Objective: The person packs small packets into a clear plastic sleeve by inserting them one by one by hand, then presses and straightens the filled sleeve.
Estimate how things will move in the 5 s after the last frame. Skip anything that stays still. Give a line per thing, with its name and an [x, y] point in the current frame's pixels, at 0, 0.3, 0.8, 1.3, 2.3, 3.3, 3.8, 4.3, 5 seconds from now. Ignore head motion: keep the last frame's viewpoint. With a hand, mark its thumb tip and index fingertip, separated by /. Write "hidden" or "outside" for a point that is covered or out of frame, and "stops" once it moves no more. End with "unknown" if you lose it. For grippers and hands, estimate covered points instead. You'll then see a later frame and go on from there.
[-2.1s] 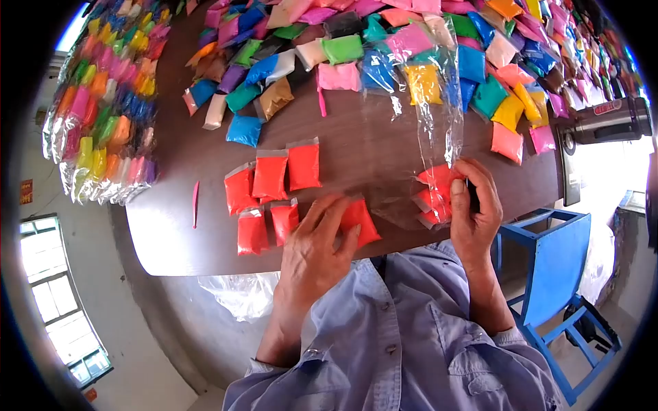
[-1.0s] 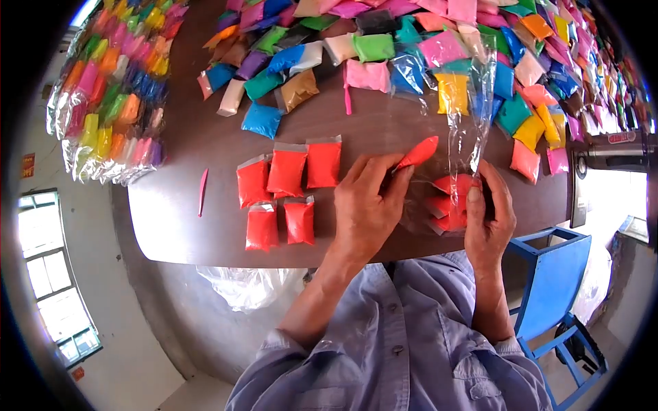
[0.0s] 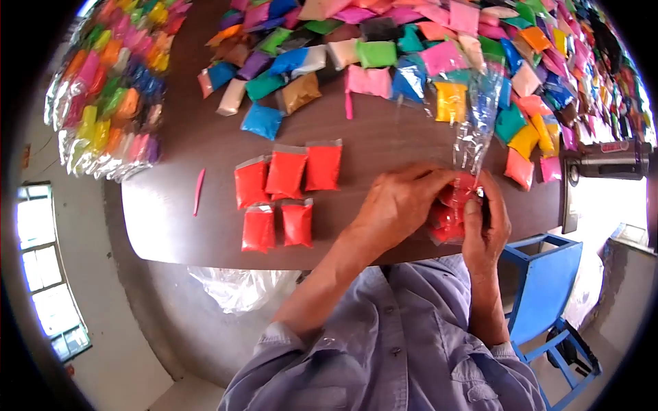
clear plastic sleeve: [465, 159] [457, 158] [447, 163] [451, 160] [461, 154] [454, 157] [457, 154] [449, 162] [445, 162]
red packet: [297, 223] [297, 223] [311, 226] [335, 244] [460, 167] [462, 167] [464, 167] [450, 178] hidden
red packet: [323, 165] [323, 165] [323, 165] [323, 165] [323, 165] [334, 178] [340, 185] [371, 167] [446, 168]
left hand: [435, 186]/[450, 170] [422, 192]/[424, 172] [345, 242]/[336, 231] [334, 242]/[320, 225] [440, 176]/[447, 157] [353, 156]/[355, 136] [339, 193]/[343, 167] [360, 175]/[351, 164] [423, 173]/[434, 158]

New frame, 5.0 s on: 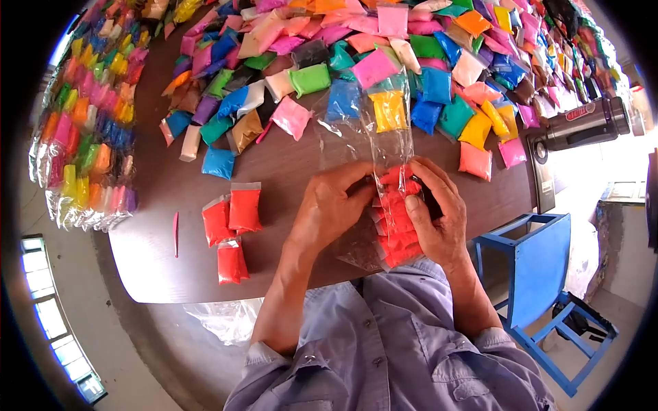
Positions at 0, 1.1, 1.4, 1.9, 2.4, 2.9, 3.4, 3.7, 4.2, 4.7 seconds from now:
clear plastic sleeve: [389, 173] [385, 175] [385, 175] [388, 173] [392, 169] [383, 181] [373, 184] [375, 185] [379, 184] [381, 180]
red packet: [245, 208] [244, 212] [248, 214] [326, 158] [388, 160] [384, 176] stops
red packet: hidden hidden hidden [242, 218] [242, 218] [242, 218] [240, 213] [258, 215] [292, 233] [309, 184]
left hand: [370, 187]/[378, 171] [245, 203]/[230, 189] [249, 210]/[231, 192] [310, 166]/[304, 157] [364, 166]/[366, 150] [358, 186]/[365, 171] [261, 215]/[253, 202] [271, 219]/[269, 205] [291, 231]/[279, 210] [296, 187]/[290, 178]
right hand: [410, 201]/[412, 166] [414, 196]/[417, 167] [413, 197]/[416, 168] [413, 198]/[416, 168] [416, 175]/[420, 143] [404, 185]/[399, 158] [404, 182]/[403, 154] stops

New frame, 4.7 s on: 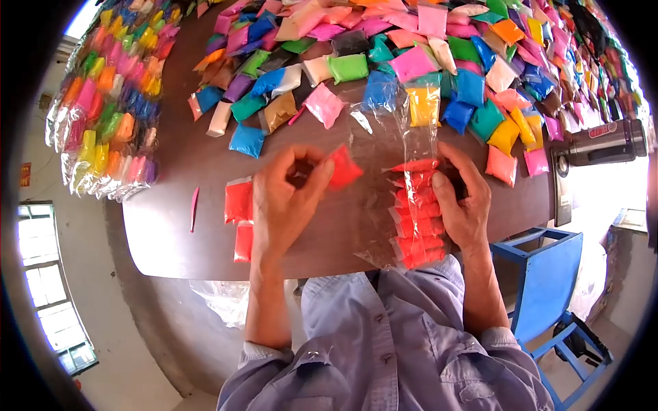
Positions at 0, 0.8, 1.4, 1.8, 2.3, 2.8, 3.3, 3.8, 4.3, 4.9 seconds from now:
red packet: [341, 169] [417, 152] [413, 153] [412, 153] [416, 153] [416, 150] hidden hidden hidden hidden
red packet: [244, 242] [244, 242] [244, 242] [251, 241] [296, 212] [384, 127] [411, 135] [420, 138] stops
left hand: [328, 170]/[323, 161] [390, 160]/[397, 142] [331, 184]/[326, 170] [246, 245]/[234, 241] [292, 220]/[285, 200] [378, 135]/[370, 119] [387, 138]/[391, 126] [385, 151]/[401, 132] [358, 163]/[357, 144] [259, 254]/[245, 240]
right hand: [436, 179]/[439, 148] [438, 173]/[440, 140] [442, 170]/[443, 143] [440, 172]/[440, 144] [438, 173]/[442, 146] [439, 173]/[444, 143] [439, 171]/[448, 136] [439, 168]/[447, 134] [441, 168]/[443, 138] [441, 167]/[444, 139]

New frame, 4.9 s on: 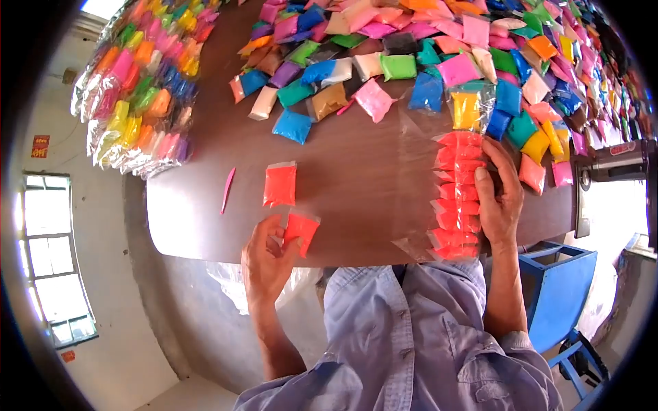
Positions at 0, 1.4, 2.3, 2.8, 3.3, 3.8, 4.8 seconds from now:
clear plastic sleeve: [452, 177] [426, 174] stops
red packet: [300, 232] [396, 141] [414, 138] [414, 137] [414, 136] hidden hidden
red packet: [280, 185] [280, 185] [280, 185] [279, 184] [371, 128] [403, 127] [411, 123]
left hand: [295, 239]/[282, 224] [378, 153]/[376, 141] [355, 169]/[353, 146] [272, 183]/[259, 166] [367, 135]/[358, 121] [385, 139]/[382, 124] [350, 160]/[347, 141]
right hand: [481, 169]/[485, 142] [443, 154]/[445, 125] [445, 154]/[442, 130] stops

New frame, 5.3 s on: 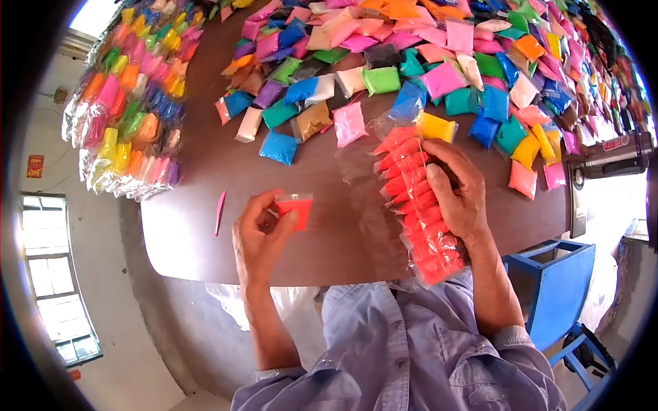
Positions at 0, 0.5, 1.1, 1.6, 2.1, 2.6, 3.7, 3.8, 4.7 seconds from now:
clear plastic sleeve: [413, 197] [413, 196] [414, 194] [415, 192] [414, 188] [413, 184] [403, 196] [402, 198] [418, 197]
red packet: [294, 211] [354, 145] [370, 137] [383, 133] [396, 125] [402, 125] hidden hidden [383, 129]
left hand: [290, 213]/[279, 194] [354, 153]/[339, 147] [358, 148]/[351, 138] [358, 150]/[356, 137] [370, 140]/[372, 126] [378, 139]/[384, 122] [353, 137]/[351, 130] [353, 135]/[351, 129] [372, 148]/[364, 130]

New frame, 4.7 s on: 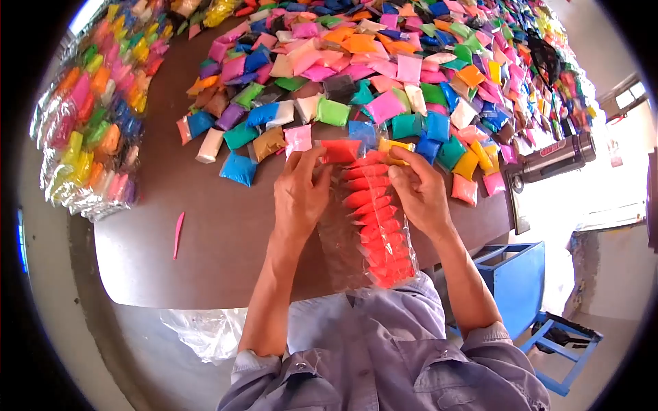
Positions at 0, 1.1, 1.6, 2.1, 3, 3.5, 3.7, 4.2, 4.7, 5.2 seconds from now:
clear plastic sleeve: [372, 211] [373, 205] [370, 208] [347, 226] [354, 226] [357, 224] [356, 222] [353, 222] [358, 220] [360, 218]
red packet: [339, 151] [369, 145] [364, 144] [341, 160] [351, 160] [354, 160] [354, 158] stops
left hand: [328, 168]/[322, 153] [347, 155]/[348, 143] [333, 177]/[327, 165] [321, 208]/[300, 185] [337, 256]/[308, 216] [350, 285]/[317, 246] [378, 290]/[341, 249] [367, 305]/[337, 265] [360, 239]/[332, 206] [357, 207]/[327, 176]
right hand: [390, 171]/[393, 150] [381, 171]/[388, 142] [383, 169]/[387, 144] [368, 188]/[374, 160] [381, 208]/[384, 175] [378, 234]/[381, 199] [376, 230]/[380, 198] [375, 226]/[379, 196] [377, 227]/[380, 193] [371, 228]/[378, 194]

